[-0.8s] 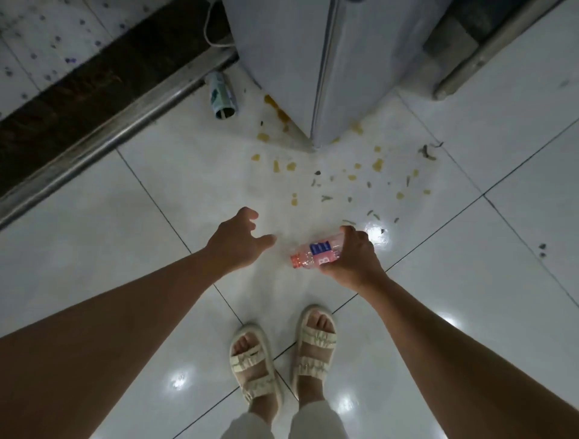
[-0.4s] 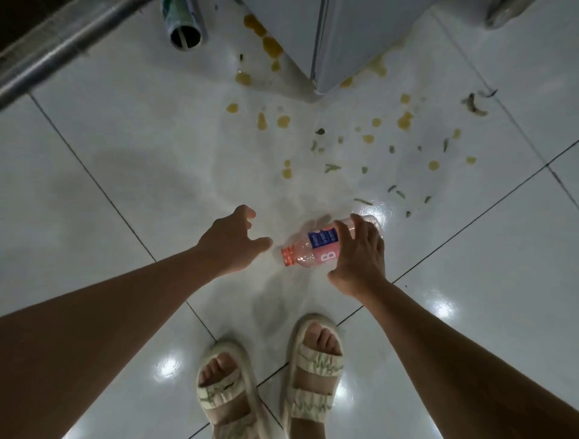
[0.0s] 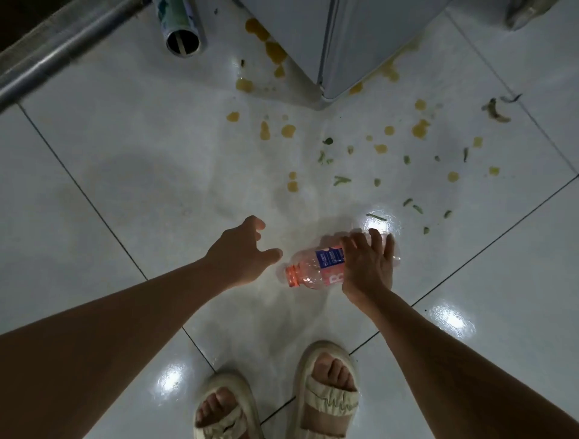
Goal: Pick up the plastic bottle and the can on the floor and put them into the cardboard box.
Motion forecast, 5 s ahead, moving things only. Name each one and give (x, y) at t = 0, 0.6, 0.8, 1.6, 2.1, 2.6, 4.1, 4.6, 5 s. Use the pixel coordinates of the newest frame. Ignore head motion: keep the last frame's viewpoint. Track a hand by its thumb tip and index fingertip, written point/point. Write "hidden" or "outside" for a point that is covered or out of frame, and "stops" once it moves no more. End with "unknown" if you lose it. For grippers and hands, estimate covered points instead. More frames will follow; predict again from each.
pink plastic bottle: (344, 263) (302, 188) (228, 62) outside (212, 69) (231, 73) hidden hidden hidden
left hand: (282, 250)/(264, 223) (175, 140)/(138, 117) outside (106, 0)/outside (188, 40)/(162, 8) (200, 32)/outside unknown
right hand: (342, 270)/(342, 233) (284, 231)/(341, 180) (229, 172)/(312, 122) (143, 48)/(206, 54) (209, 86)/(251, 90) (225, 88)/(264, 89) unknown

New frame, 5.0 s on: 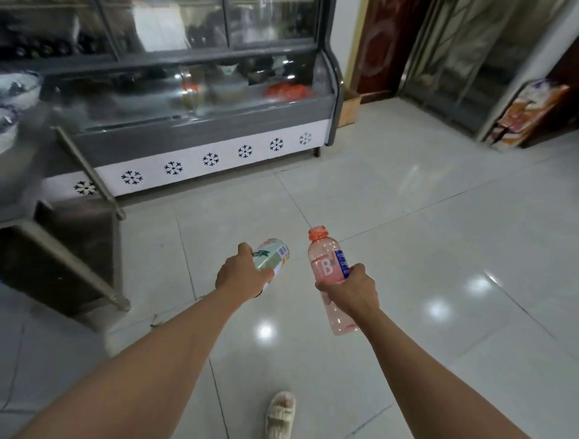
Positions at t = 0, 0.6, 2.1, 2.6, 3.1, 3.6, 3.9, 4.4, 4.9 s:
pink plastic bottle: (332, 279) (415, 167) (445, 52) (425, 37) (411, 31) (390, 29) (374, 38) (354, 64) (341, 97)
green and white can: (268, 260) (367, 147) (422, 48) (407, 34) (396, 26) (380, 27) (365, 36) (347, 63) (340, 93)
left hand: (267, 269)/(250, 255) (363, 154)/(352, 145) (421, 47)/(412, 43) (406, 34)/(399, 31) (394, 26)/(389, 24) (378, 27)/(372, 26) (364, 37)/(358, 36) (348, 66)/(341, 64) (342, 95)/(336, 94)
right hand: (316, 281)/(345, 271) (404, 167)/(425, 167) (440, 50)/(449, 52) (421, 35)/(428, 36) (407, 30)/(413, 31) (388, 27)/(391, 29) (373, 36)/(375, 38) (352, 63)/(355, 65) (340, 95)/(342, 97)

